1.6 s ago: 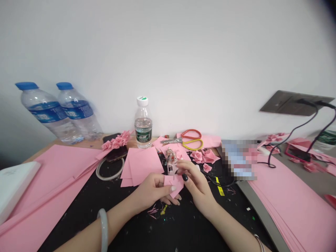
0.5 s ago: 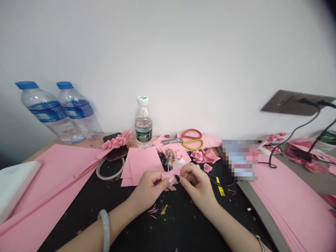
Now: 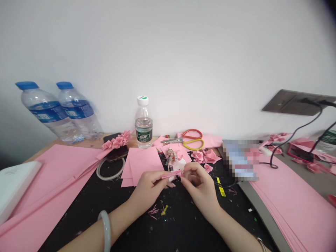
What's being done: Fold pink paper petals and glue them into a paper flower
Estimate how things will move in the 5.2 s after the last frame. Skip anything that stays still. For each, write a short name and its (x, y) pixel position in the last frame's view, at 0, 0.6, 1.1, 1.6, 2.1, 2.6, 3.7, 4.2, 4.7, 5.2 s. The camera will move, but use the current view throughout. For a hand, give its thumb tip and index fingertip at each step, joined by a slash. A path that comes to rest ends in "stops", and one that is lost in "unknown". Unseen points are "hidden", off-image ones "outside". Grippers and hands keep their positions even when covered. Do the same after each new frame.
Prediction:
left hand: (172, 177)/(178, 176) (172, 180)/(175, 187) (169, 174)/(172, 190) (167, 171)/(175, 188) (168, 174)/(172, 189) (169, 174)/(171, 187) (172, 179)/(174, 186) (171, 178)/(175, 177) (173, 179)/(168, 168) (178, 191)/(174, 171)
right hand: (181, 176)/(184, 173) (177, 177)/(176, 181) (176, 178)/(177, 182) (177, 178)/(177, 181) (177, 176)/(178, 179) (177, 175)/(179, 178) (175, 178)/(175, 180) (175, 179)/(172, 180) (179, 174)/(184, 186) (177, 176)/(181, 186)

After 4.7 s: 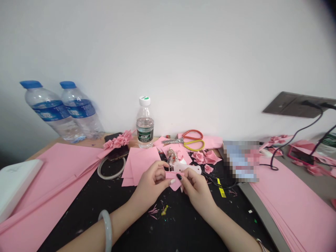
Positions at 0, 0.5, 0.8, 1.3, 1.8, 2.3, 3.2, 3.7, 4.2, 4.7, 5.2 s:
small folded pink paper: (174, 180) (173, 181) (173, 182) (177, 173) (177, 173) (173, 176) (178, 187) (175, 187) (170, 176) stops
left hand: (173, 179)/(169, 168) (179, 191)/(175, 171) (178, 193)/(175, 171) (177, 186)/(174, 171) (175, 182)/(171, 173) (175, 182)/(175, 180) (179, 196)/(178, 196) (180, 193)/(181, 193) (176, 178)/(175, 181) (177, 179)/(175, 181) (178, 181)/(177, 181)
right hand: (180, 174)/(184, 187) (177, 176)/(182, 186) (176, 177)/(180, 186) (180, 172)/(184, 180) (180, 172)/(183, 179) (177, 176)/(181, 183) (172, 186)/(184, 189) (176, 183)/(174, 203) (180, 175)/(184, 174) (180, 175)/(185, 171) (179, 177)/(181, 176)

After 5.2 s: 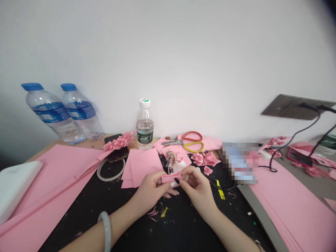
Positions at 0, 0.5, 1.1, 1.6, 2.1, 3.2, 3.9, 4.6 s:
small folded pink paper: (171, 178) (171, 180) (171, 182) (169, 181) (174, 187) (174, 182) (176, 190) (174, 186)
left hand: (177, 183)/(176, 183) (174, 177)/(173, 185) (173, 175)/(174, 184) (171, 173)/(171, 180) (179, 187)/(180, 189) (176, 185)/(175, 194) (178, 191)/(175, 201) (177, 184)/(178, 193)
right hand: (178, 179)/(181, 178) (179, 179)/(178, 184) (180, 182)/(173, 179) (182, 189)/(170, 180) (178, 180)/(181, 186) (179, 181)/(171, 173) (175, 184)/(176, 188) (180, 187)/(170, 180)

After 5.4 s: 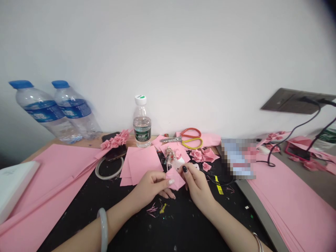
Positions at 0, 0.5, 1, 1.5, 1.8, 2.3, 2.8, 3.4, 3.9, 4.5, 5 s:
small folded pink paper: (175, 179) (171, 172) (172, 174) (171, 175) (170, 176) (170, 179) (170, 179) (172, 188) (175, 182) (172, 179) (174, 181)
left hand: (174, 180)/(174, 189) (173, 173)/(173, 174) (172, 175)/(173, 175) (170, 177)/(170, 178) (171, 178)/(164, 180) (174, 182)/(173, 181) (171, 186)/(174, 189) (174, 191)/(174, 199) (175, 185)/(175, 190) (173, 177)/(172, 183) (176, 181)/(175, 186)
right hand: (184, 168)/(182, 178) (175, 177)/(180, 173) (175, 176)/(176, 185) (175, 176)/(179, 188) (175, 176)/(174, 182) (175, 177)/(179, 187) (174, 181)/(173, 179) (175, 177)/(175, 188) (174, 178)/(178, 185) (181, 178)/(168, 176) (181, 170)/(179, 172)

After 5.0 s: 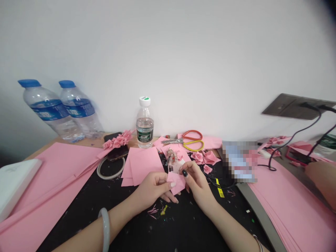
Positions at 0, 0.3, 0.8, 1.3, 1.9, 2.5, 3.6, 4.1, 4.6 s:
small folded pink paper: (176, 182) (175, 184) (175, 185) (176, 180) (174, 175) (178, 175) (170, 182) (166, 179) (169, 177)
left hand: (177, 182)/(177, 187) (178, 184)/(180, 184) (177, 180)/(177, 187) (175, 176)/(178, 181) (170, 173)/(170, 181) (171, 176)/(174, 184) (174, 174)/(172, 187) (169, 170)/(171, 179) (174, 177)/(178, 178)
right hand: (183, 171)/(181, 174) (177, 177)/(183, 190) (176, 178)/(183, 191) (179, 175)/(181, 186) (185, 174)/(185, 179) (179, 176)/(181, 186) (179, 180)/(173, 177) (180, 188)/(166, 172) (184, 178)/(175, 168)

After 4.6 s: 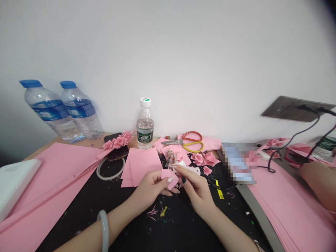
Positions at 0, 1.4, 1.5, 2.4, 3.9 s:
small folded pink paper: (169, 178) (173, 192) (173, 192) (173, 186) (174, 192)
left hand: (174, 178)/(177, 179) (179, 191)/(177, 201) (178, 189)/(177, 200) (177, 186)/(175, 191) (180, 191)/(178, 198)
right hand: (184, 179)/(175, 169) (179, 189)/(168, 187) (179, 188)/(169, 187) (177, 177)/(173, 178) (176, 184)/(184, 196)

